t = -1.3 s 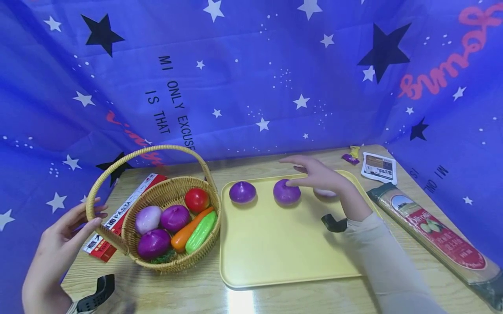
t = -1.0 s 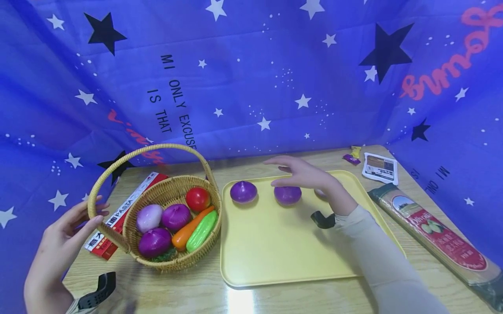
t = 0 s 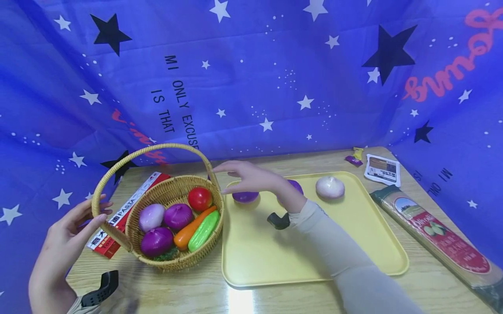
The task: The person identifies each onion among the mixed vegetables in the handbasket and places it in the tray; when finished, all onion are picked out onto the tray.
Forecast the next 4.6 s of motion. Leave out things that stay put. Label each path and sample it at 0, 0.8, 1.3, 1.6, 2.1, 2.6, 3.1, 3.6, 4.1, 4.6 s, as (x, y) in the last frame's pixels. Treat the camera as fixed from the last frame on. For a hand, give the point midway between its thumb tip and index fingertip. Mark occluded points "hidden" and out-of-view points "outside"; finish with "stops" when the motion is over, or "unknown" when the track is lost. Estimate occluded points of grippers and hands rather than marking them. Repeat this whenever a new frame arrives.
right hand: (226, 180) (194, 184) (174, 188) (171, 189) (178, 203) (185, 212) (186, 213) (184, 212) (182, 215) (176, 211)

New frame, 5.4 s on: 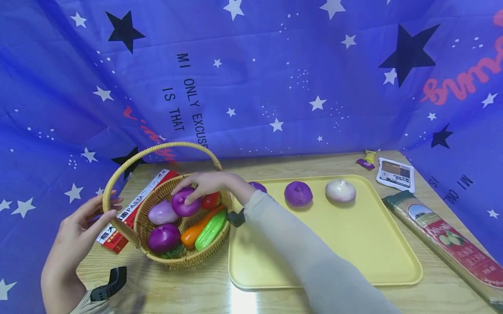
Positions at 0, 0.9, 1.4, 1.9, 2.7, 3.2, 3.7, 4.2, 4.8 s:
purple onion: (186, 201) (198, 198) (218, 196) (240, 197) (260, 211) (264, 223) (265, 230) (267, 231) (268, 235)
right hand: (189, 199) (201, 194) (221, 192) (244, 193) (263, 205) (266, 217) (266, 224) (268, 224) (274, 217)

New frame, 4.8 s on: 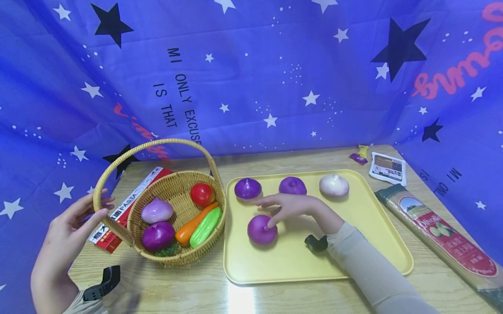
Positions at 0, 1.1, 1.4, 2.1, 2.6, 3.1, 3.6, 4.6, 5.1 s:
pale lilac onion: (157, 211) (157, 211) (157, 211) (157, 211) (157, 211) (157, 211) (155, 211) (155, 198) (154, 199)
right hand: (268, 213) (271, 182) (251, 180) (191, 188) (171, 191) (160, 203) (168, 209) (165, 193) (164, 193)

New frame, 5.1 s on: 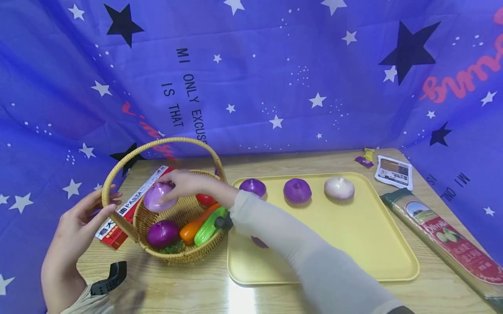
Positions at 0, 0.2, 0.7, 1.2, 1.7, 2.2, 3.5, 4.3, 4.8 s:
pale lilac onion: (160, 197) (162, 198) (172, 200) (190, 197) (210, 191) (232, 190) (283, 194) (305, 207) (307, 224)
right hand: (170, 192) (173, 192) (181, 195) (199, 192) (219, 187) (240, 186) (292, 191) (313, 204) (315, 220)

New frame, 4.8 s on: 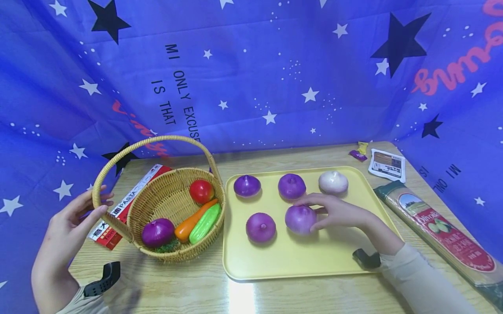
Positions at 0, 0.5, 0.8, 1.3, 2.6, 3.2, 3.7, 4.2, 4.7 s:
pale lilac onion: (301, 219) (302, 232) stops
right hand: (309, 215) (311, 227) (310, 228) (319, 206) (296, 179) (265, 175) (242, 176) (225, 175) (209, 177)

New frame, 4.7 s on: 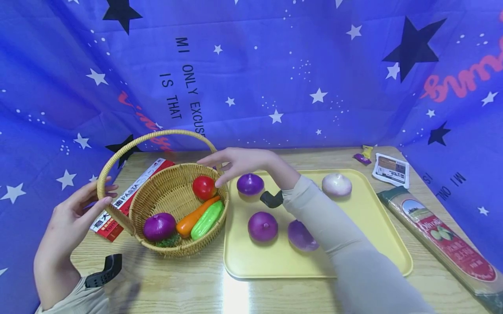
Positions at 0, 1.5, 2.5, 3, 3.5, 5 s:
dark purple onion: (160, 227) (160, 227) (160, 227) (158, 226) (158, 226) (174, 197)
right hand: (215, 174) (156, 185) (167, 212) (166, 222) (165, 223) (179, 196)

